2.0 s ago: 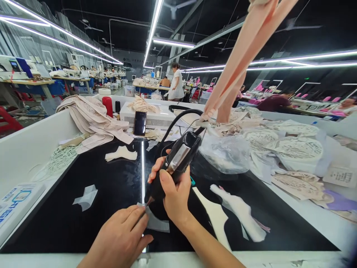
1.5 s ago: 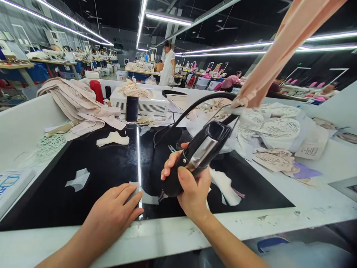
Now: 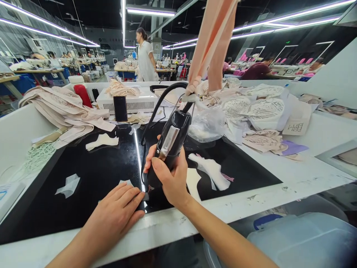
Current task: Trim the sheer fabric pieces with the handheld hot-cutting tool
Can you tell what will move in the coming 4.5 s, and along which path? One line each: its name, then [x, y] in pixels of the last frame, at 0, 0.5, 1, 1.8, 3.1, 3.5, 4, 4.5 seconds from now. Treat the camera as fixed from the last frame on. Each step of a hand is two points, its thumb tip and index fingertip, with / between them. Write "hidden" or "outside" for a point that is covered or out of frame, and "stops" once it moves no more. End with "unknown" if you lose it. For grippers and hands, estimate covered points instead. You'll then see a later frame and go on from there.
black handheld hot-cutting tool: [169, 145] [175, 144] [170, 147] [172, 140] [111, 149] [111, 148] [141, 136] [138, 139]
sheer grey fabric piece: [132, 191] [131, 191] [132, 191] [125, 192] [110, 202] [112, 203] [125, 193] [127, 194]
left hand: [144, 211]/[145, 195] [144, 210]/[147, 196] [143, 211]/[147, 198] [110, 206]/[114, 190] [91, 208]/[99, 205] [98, 212]/[110, 202] [112, 196]/[122, 189] [115, 215]/[128, 185]
right hand: [148, 156]/[161, 152] [154, 154]/[163, 150] [151, 156]/[161, 153] [151, 150]/[159, 144] [88, 168]/[102, 150] [86, 169]/[102, 150] [120, 149]/[133, 136] [113, 152]/[128, 138]

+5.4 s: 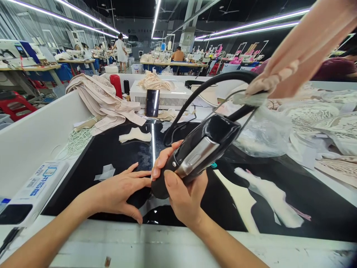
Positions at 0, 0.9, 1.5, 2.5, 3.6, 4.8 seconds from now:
black handheld hot-cutting tool: [198, 153] [210, 146] [211, 149] [209, 158] [245, 149] [217, 147]
sheer grey fabric piece: [153, 203] [156, 193] [156, 196] [154, 199] [167, 192] [165, 190]
left hand: [144, 220]/[163, 186] [143, 214]/[149, 202] [151, 193]/[157, 183] [154, 217]/[166, 192] [155, 205]/[160, 208] [154, 209]/[163, 203]
right hand: [162, 167]/[176, 150] [175, 158]/[188, 141] [183, 159]/[199, 149] [178, 171]/[192, 154] [214, 156]/[229, 147] [190, 157]/[207, 150]

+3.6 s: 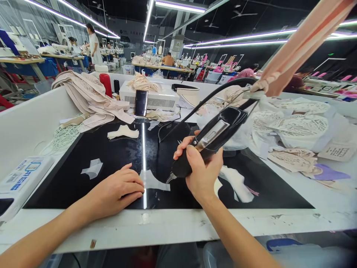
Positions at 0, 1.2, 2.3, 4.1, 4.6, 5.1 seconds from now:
black handheld hot-cutting tool: [211, 139] [192, 139] [185, 151] hidden hidden [222, 129]
sheer grey fabric piece: [151, 181] [150, 180] [146, 186] [153, 183] [151, 184] [149, 186]
left hand: [140, 193]/[145, 195] [140, 197]/[148, 191] [140, 201]/[146, 194] [148, 183]/[152, 172] unknown
right hand: [185, 144]/[197, 137] [168, 145]/[181, 139] [159, 157]/[171, 146] unknown

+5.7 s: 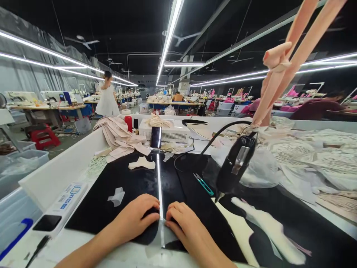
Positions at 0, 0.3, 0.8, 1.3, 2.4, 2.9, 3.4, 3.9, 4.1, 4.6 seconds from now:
sheer grey fabric piece: [162, 232] [157, 205] [143, 163] [143, 163] hidden hidden hidden hidden hidden hidden
sheer curved fabric piece: hidden hidden hidden hidden [233, 228] [233, 228] [233, 228] [234, 230] [236, 229] [251, 182]
left hand: [157, 215]/[161, 213] [156, 204]/[155, 210] [143, 163]/[141, 162] [142, 162]/[141, 158] [168, 209]/[168, 210] [214, 247]/[220, 250] [222, 254]/[226, 245] [221, 255]/[228, 247] [222, 256]/[231, 248] [229, 255]/[235, 246]
right hand: [168, 220]/[167, 225] [162, 198]/[162, 204] [150, 162]/[148, 165] [147, 162]/[149, 163] [235, 249]/[227, 250] [242, 246]/[235, 254] [245, 243]/[244, 258] [247, 240]/[246, 253] [249, 225]/[244, 232] [288, 187]/[266, 189]

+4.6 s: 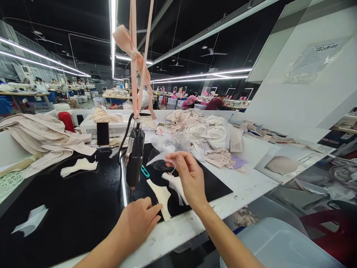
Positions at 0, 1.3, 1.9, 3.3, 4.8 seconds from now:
sheer curved fabric piece: [163, 156] [97, 220] [90, 223] [96, 212] [88, 214]
small sheer fabric piece: [31, 221] [31, 221] [31, 221] [35, 213] [102, 219]
left hand: [157, 215]/[162, 206] [96, 206]/[91, 213] [92, 206]/[89, 212] [47, 199]/[42, 206] [73, 217]/[69, 232]
right hand: [177, 154]/[170, 158] [117, 217]/[117, 221] [106, 229]/[104, 236] [105, 204]/[99, 209] [112, 210]/[108, 221]

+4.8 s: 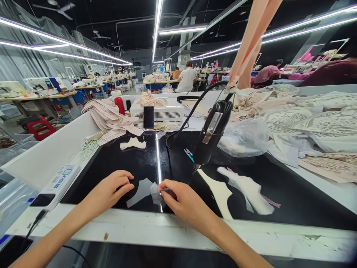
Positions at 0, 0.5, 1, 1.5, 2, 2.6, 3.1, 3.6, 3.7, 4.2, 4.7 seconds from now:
small sheer fabric piece: [157, 194] [149, 201] [147, 197] [146, 192] [145, 190] [132, 203] [146, 208] [143, 205] [143, 197] [147, 181] [146, 182]
left hand: [133, 185]/[129, 194] [152, 200]/[148, 200] [142, 194]/[134, 198] [133, 189]/[133, 194] [133, 187]/[127, 199] [131, 203]/[127, 211] [134, 203]/[137, 208] [138, 194]/[148, 192] [140, 193]/[149, 189] [150, 188]/[146, 195] [143, 185]/[139, 193]
right hand: [164, 190]/[160, 198] [155, 200]/[153, 210] [160, 195]/[163, 200] [158, 191]/[165, 200] [160, 190]/[170, 203] [167, 196]/[162, 205] [152, 198]/[157, 208] [150, 197]/[152, 206] [149, 193]/[151, 202] [158, 190]/[156, 190] [158, 185]/[153, 187]

